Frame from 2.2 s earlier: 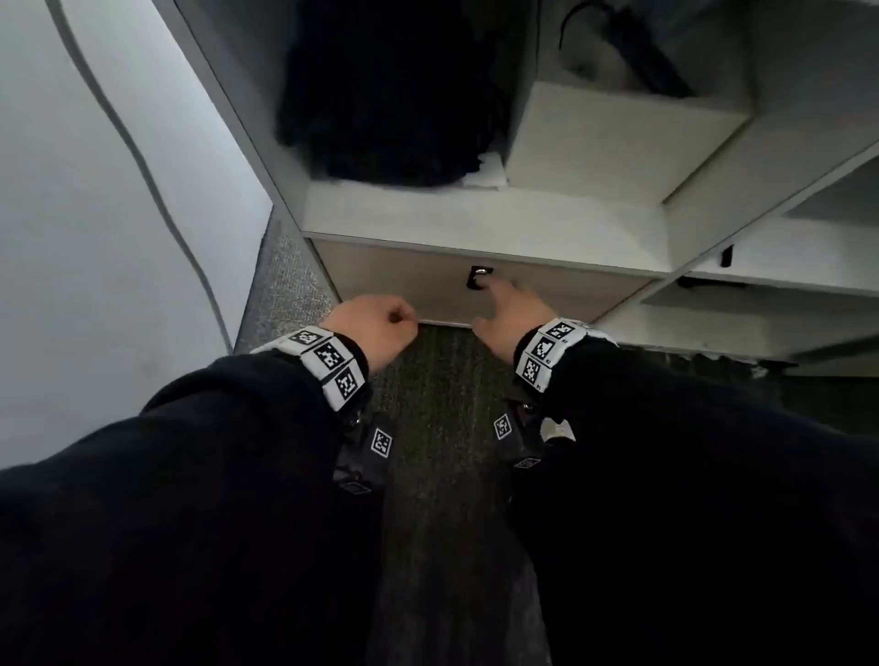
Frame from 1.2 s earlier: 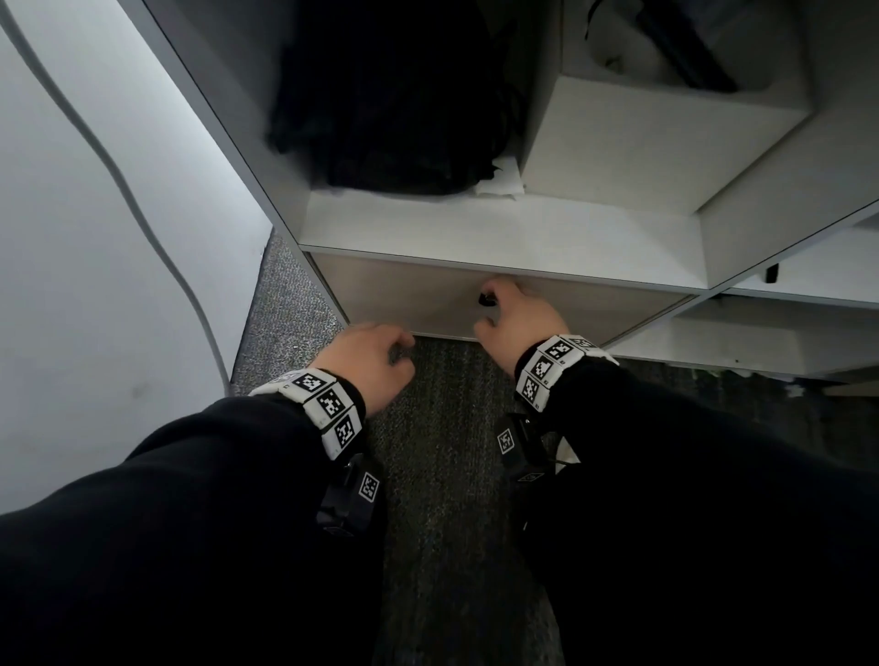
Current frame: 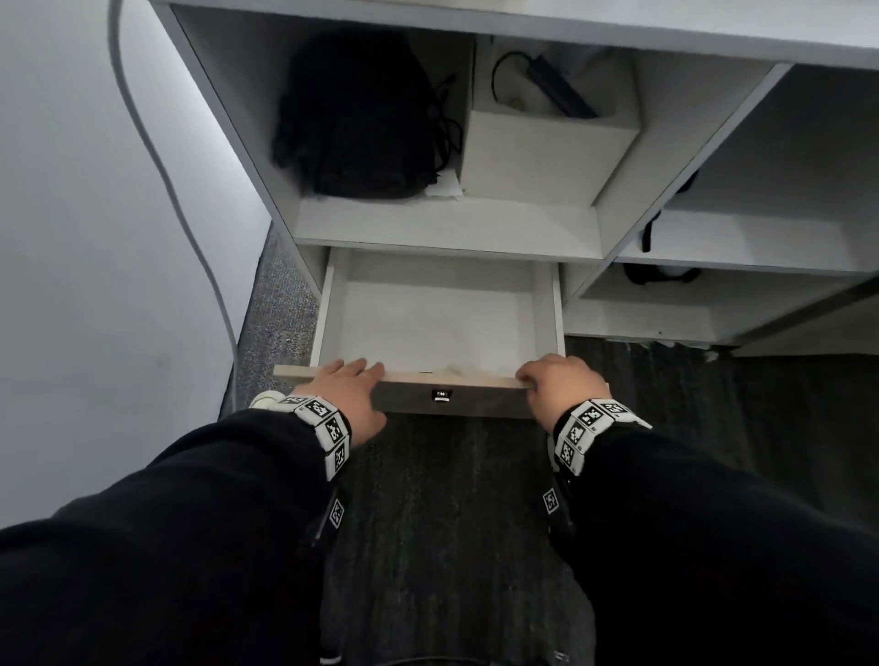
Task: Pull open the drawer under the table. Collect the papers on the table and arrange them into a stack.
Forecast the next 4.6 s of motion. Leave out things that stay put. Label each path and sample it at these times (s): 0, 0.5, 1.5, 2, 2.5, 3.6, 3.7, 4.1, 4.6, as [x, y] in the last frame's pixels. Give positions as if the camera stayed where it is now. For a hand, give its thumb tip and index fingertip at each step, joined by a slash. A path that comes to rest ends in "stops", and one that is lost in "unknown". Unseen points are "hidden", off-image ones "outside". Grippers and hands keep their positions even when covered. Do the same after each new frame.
light wooden drawer: [439, 341] [435, 376] outside outside hidden hidden hidden hidden hidden
left hand: [379, 412]/[381, 360] [373, 455]/[371, 427] outside/[812, 635] unknown
right hand: [540, 389]/[517, 381] [519, 440]/[518, 435] outside unknown

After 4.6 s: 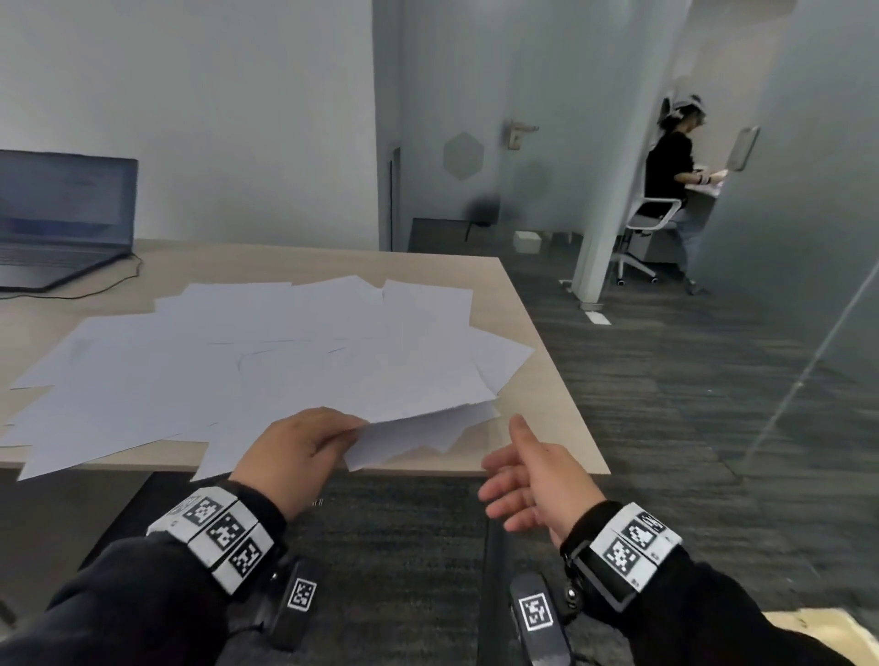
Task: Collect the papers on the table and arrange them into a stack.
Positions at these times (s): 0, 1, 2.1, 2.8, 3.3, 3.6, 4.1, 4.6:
stack of white papers: [412, 378] [343, 425] [377, 417] [376, 316] [427, 313] [577, 347] [658, 374] [625, 388]
white paper sheets: [488, 364] [488, 364] [488, 364] [488, 364] [488, 364] [488, 364] [439, 397] [448, 362]
left hand: [350, 429]/[370, 432] [256, 469]/[292, 437] [326, 461]/[356, 437] [323, 371]/[321, 360] [362, 365]/[365, 345] [440, 440]/[432, 391] [448, 472]/[445, 444] [431, 392]/[430, 416]
right hand: [513, 414]/[485, 466] [436, 442]/[428, 450] [473, 379]/[445, 406] [461, 372]/[441, 358] [478, 361]/[471, 363] [594, 380]/[587, 380] [681, 413]/[677, 401] [647, 421]/[640, 415]

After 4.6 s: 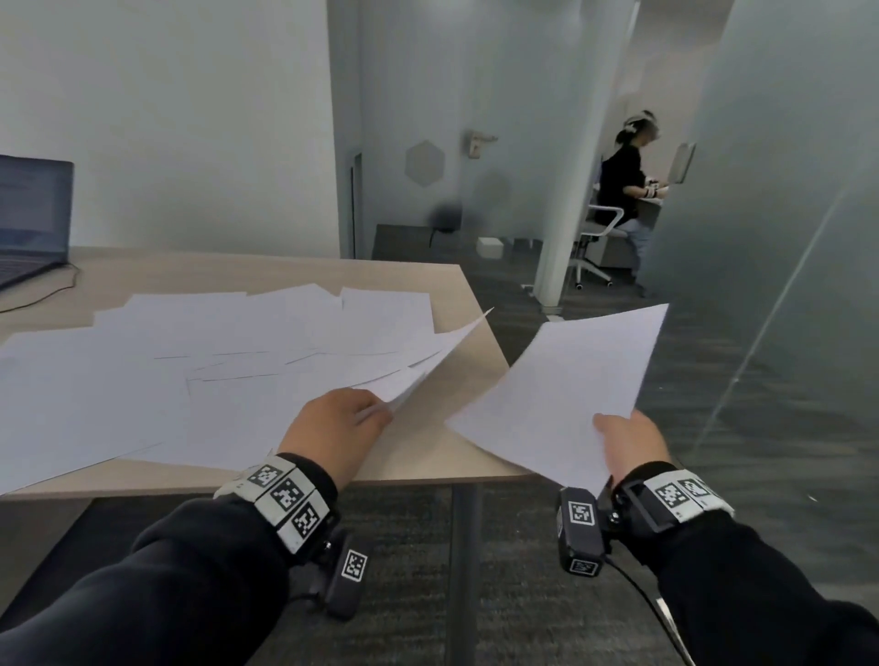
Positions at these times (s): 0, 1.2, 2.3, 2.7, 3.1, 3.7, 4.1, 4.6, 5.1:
stack of white papers: [570, 391] [443, 438] [442, 426] [437, 425] [434, 435] [459, 412] [500, 338] [432, 263] [424, 321]
white paper sheets: [398, 373] [413, 426] hidden hidden hidden hidden hidden hidden hidden
left hand: [386, 402]/[386, 425] [369, 474]/[390, 466] [386, 397]/[368, 372] [390, 410]/[356, 406] [386, 468]/[370, 424] [383, 449]/[383, 428] [371, 365]/[356, 349] [356, 314]/[355, 301] [366, 369]/[364, 351]
right hand: [594, 421]/[588, 416] [492, 440]/[491, 456] [495, 417]/[497, 422] [492, 419]/[489, 421] [495, 412]/[498, 414] [520, 428]/[514, 426] [549, 381]/[539, 366] [483, 344]/[478, 323] [449, 377]/[451, 368]

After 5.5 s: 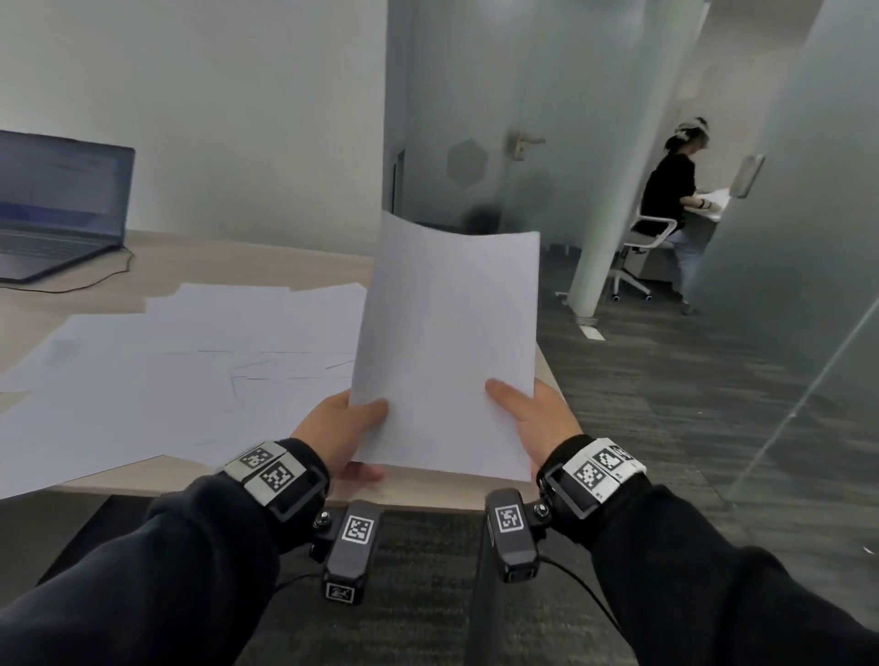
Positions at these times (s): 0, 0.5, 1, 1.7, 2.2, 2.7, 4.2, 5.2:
stack of white papers: [450, 350] [314, 326] [323, 327] [457, 411] [532, 466] [541, 488] [416, 376] [323, 367]
white paper sheet: hidden [423, 323] [441, 339] [523, 490] [487, 537] hidden hidden hidden
white paper sheets: hidden hidden hidden hidden [147, 398] [147, 398] [147, 398] [100, 418]
left hand: [386, 400]/[388, 399] [279, 388]/[288, 377] [283, 390]/[292, 380] [383, 435]/[399, 421] [458, 463]/[467, 423] [468, 508]/[471, 422] [248, 429]/[246, 402] [44, 475]/[56, 474]
right hand: [490, 377]/[484, 380] [441, 353]/[435, 360] [445, 382]/[456, 376] [561, 455]/[555, 469] [598, 479]/[592, 494] [599, 479]/[592, 478] [460, 402]/[451, 405] [358, 383]/[353, 381]

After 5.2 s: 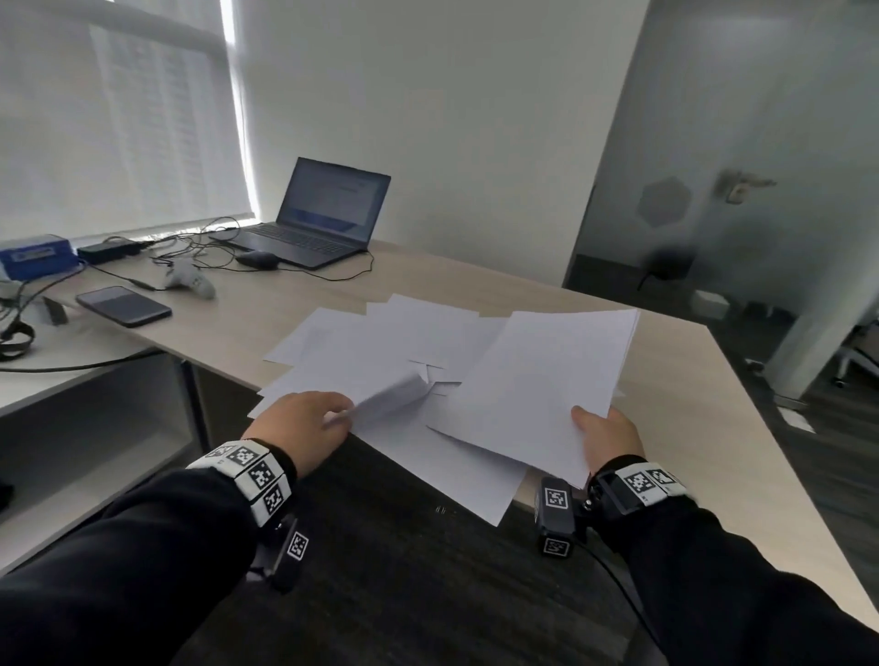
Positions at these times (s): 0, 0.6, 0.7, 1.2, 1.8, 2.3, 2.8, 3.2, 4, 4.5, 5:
stack of white papers: [543, 387] [525, 411] [525, 409] [525, 415] [529, 431] [522, 423] [523, 392] [551, 381] [638, 367] [686, 422] [700, 434]
white paper sheets: [371, 384] [421, 345] [421, 340] [371, 291] [512, 393] [506, 422] hidden hidden hidden hidden hidden
white paper sheet: hidden hidden hidden [376, 222] [328, 290] stops
white paper sheet: [446, 453] [446, 453] [446, 453] [446, 453] [446, 453] [446, 453] [446, 453] [446, 453] [446, 453] [492, 446] [494, 407]
left hand: [345, 418]/[347, 419] [379, 349]/[378, 376] [377, 340]/[382, 364] [311, 272]/[324, 278] [479, 430]/[484, 427] [486, 431]/[479, 412] [438, 385]/[423, 362] [475, 384]/[473, 353] [585, 403]/[566, 380] [500, 537]/[505, 449] [464, 407]/[463, 431]
right hand: [574, 411]/[568, 408] [568, 427]/[561, 425] [567, 429]/[560, 427] [569, 430]/[563, 431] [598, 404]/[591, 428] [565, 444]/[560, 438] [573, 436]/[565, 413] [610, 421]/[605, 401] [659, 436]/[658, 434] [695, 455]/[688, 464] [711, 468]/[704, 479]

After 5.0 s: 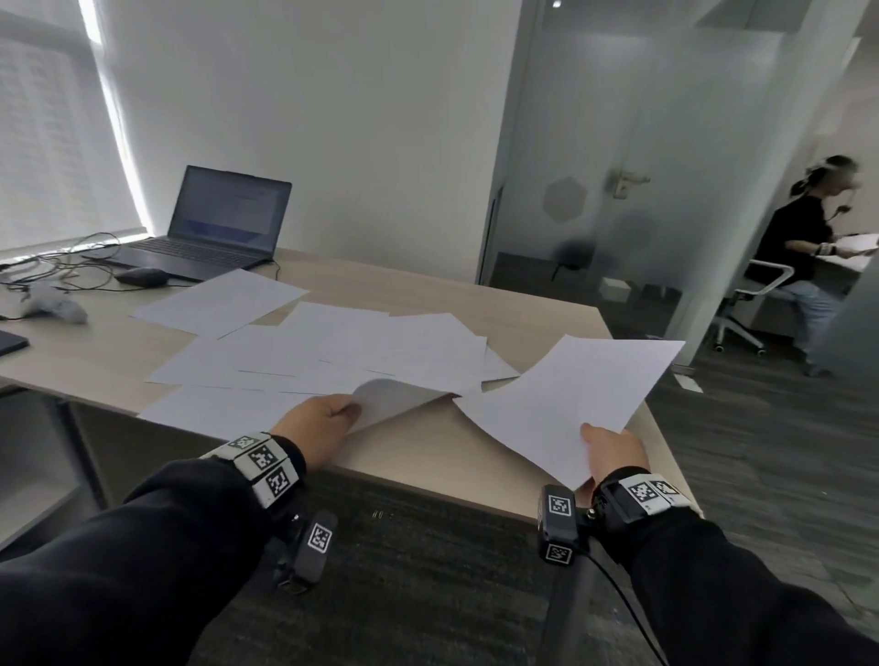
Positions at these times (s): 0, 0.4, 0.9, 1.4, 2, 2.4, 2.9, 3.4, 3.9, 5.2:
stack of white papers: [574, 401] [530, 422] [515, 429] [520, 430] [522, 422] [527, 427] [511, 427] [527, 437] [528, 431] [521, 433]
white paper sheet: [389, 401] [459, 395] [506, 421] [517, 426] hidden hidden hidden hidden hidden hidden
white paper sheets: [433, 350] [433, 350] [433, 350] [433, 350] [431, 348] [447, 361] [481, 397] [510, 424] [513, 418] [506, 420]
left hand: [357, 404]/[358, 427] [424, 403]/[429, 422] [518, 465]/[534, 448] [547, 476]/[551, 448] [433, 392]/[420, 374] [438, 428]/[419, 421] [440, 474]/[451, 441] [465, 476]/[470, 453] [502, 503]/[505, 479] [546, 509]/[520, 463]
right hand: [583, 429]/[581, 440] [561, 445]/[561, 446] [585, 415]/[575, 452] [553, 455]/[549, 461] [574, 447]/[569, 449] [568, 444]/[562, 443] [595, 446]/[586, 457] [597, 459]/[591, 470] [601, 452]/[599, 457] [595, 461]/[587, 463]

